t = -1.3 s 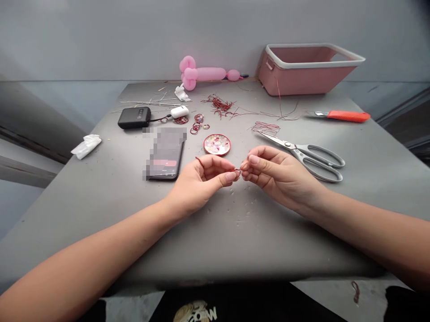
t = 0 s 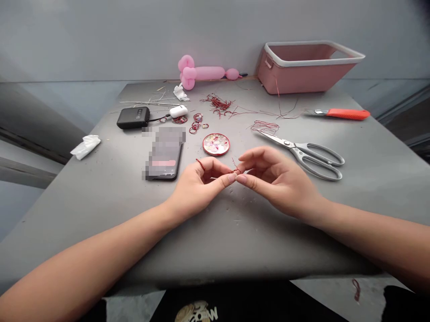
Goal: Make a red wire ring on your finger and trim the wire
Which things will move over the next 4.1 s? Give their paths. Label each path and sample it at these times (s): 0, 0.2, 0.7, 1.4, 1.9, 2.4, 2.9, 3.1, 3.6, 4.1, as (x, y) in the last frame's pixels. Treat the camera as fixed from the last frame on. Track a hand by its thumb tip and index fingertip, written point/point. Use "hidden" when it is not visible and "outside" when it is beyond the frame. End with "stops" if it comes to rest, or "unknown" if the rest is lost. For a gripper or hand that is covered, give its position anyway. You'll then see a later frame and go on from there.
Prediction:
red wire ring with loose tail: (236, 173) (239, 174) (241, 177) (237, 180) (237, 178) (238, 183) (235, 182) (237, 185) (236, 182) (239, 181)
left hand: (242, 179)/(229, 177) (242, 180)/(236, 181) (240, 180)/(237, 184) (231, 179)/(231, 186) (232, 177)/(227, 183) (238, 180)/(233, 187) (236, 178)/(231, 188) (235, 182)/(232, 190) (232, 179)/(230, 186) (232, 179)/(232, 185)
right hand: (236, 176)/(241, 163) (241, 176)/(245, 164) (248, 181)/(243, 177) (239, 179)/(237, 185) (240, 177)/(233, 178) (243, 183)/(238, 187) (241, 179)/(236, 181) (244, 182)/(240, 189) (237, 178)/(237, 182) (240, 171)/(239, 185)

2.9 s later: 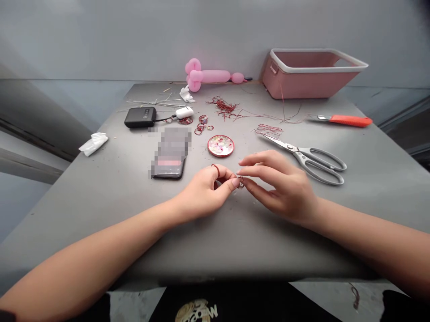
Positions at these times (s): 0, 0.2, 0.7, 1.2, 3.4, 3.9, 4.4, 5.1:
red wire ring with loose tail: (240, 182) (242, 186) (240, 183) (244, 181) (223, 153) (225, 160) (227, 152) (228, 159)
gray-handled scissors: (304, 156) (304, 156) (304, 156) (304, 156) hidden (303, 138) (282, 151) (266, 162)
left hand: (241, 179)/(235, 189) (240, 183)/(236, 190) (237, 180)/(234, 186) (237, 179)/(237, 186) (224, 153)/(218, 149) (228, 156)/(220, 153) (228, 153)/(219, 148) (237, 163)/(221, 155)
right hand: (246, 180)/(241, 181) (248, 183)/(244, 189) (242, 179)/(241, 183) (246, 172)/(243, 186) unknown

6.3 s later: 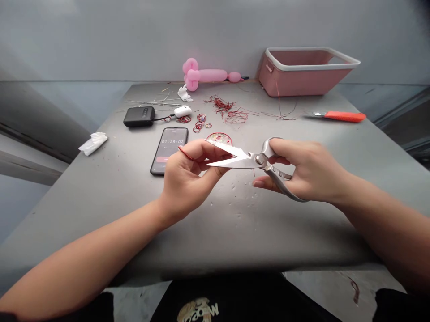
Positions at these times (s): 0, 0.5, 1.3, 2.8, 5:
gray-handled scissors: (265, 162) (264, 160) (266, 163) (265, 169) (295, 147)
left hand: (244, 164)/(231, 161) (242, 160)/(226, 160) (232, 162)/(226, 160) (235, 169)/(228, 168) (241, 163)/(223, 162)
right hand: (250, 185)/(282, 167) (249, 175)/(281, 162) (249, 181)/(279, 166) (268, 172)/(285, 173) (286, 158)/(313, 147)

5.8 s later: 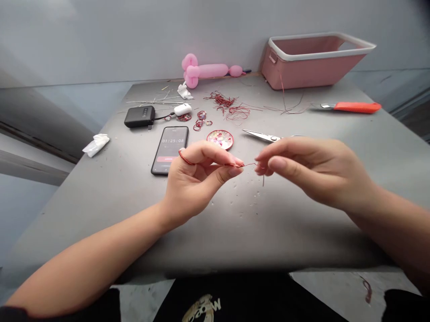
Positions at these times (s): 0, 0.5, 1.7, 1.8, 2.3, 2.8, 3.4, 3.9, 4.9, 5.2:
red wire ring with loose tail: (238, 165) (248, 177) (257, 186) (252, 178) (249, 173) (251, 180) (242, 174) (237, 173) (242, 186) (245, 184)
left hand: (242, 168)/(234, 170) (249, 181)/(247, 186) (250, 189)/(251, 195) (249, 181)/(247, 188) (253, 170)/(252, 182) (250, 184)/(247, 194) (239, 174)/(234, 181) (232, 169)/(231, 178) (238, 183)/(231, 193) (240, 181)/(237, 189)
right hand: (264, 163)/(257, 167) (264, 186)/(259, 188) (248, 176)/(251, 196) (248, 173)/(250, 183) (251, 179)/(253, 174) (259, 181)/(246, 186) (248, 171)/(245, 177) (240, 172)/(235, 178) (245, 182)/(244, 183) (245, 169)/(246, 186)

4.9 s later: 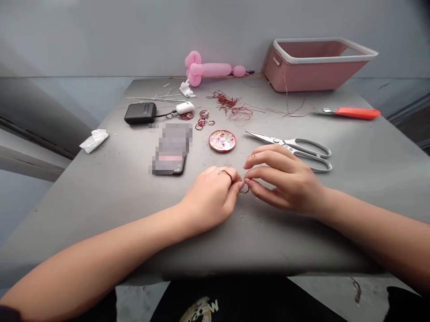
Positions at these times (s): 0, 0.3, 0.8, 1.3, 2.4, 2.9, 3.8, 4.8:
red wire ring with loose tail: (245, 187) (248, 185) (252, 187) (251, 180) (248, 184) (244, 189) (247, 189) (247, 175)
left hand: (240, 184)/(233, 193) (243, 182)/(239, 190) (251, 186)/(245, 189) (249, 178)/(246, 188) (244, 178)/(241, 191) (240, 183)/(237, 194) (244, 181)/(236, 194) (242, 175)/(240, 183)
right hand: (248, 183)/(247, 184) (249, 170)/(249, 188) (249, 178)/(256, 191) (256, 178)/(245, 172) (261, 183)/(249, 189) (253, 189)/(253, 197) (256, 184)/(258, 190) (253, 175)/(253, 161)

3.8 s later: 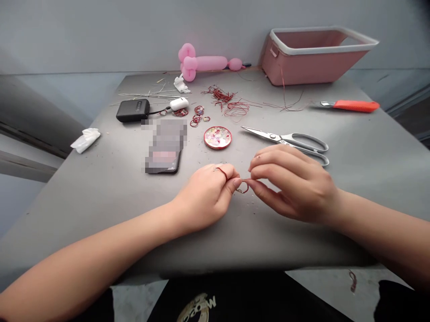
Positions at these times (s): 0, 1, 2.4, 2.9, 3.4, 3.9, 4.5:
red wire ring with loose tail: (243, 187) (242, 173) (245, 188) (246, 185) (250, 188) (245, 177) (251, 185)
left hand: (239, 179)/(232, 192) (237, 173)/(235, 181) (238, 183)/(235, 194) (241, 182)/(237, 190) (241, 183)/(238, 190) (242, 177)/(239, 188) (242, 180)/(237, 187)
right hand: (251, 182)/(253, 188) (248, 173)/(248, 158) (251, 178)/(250, 189) (245, 177)/(246, 187) (249, 168)/(254, 192) (253, 174)/(247, 172) (251, 187)/(253, 193)

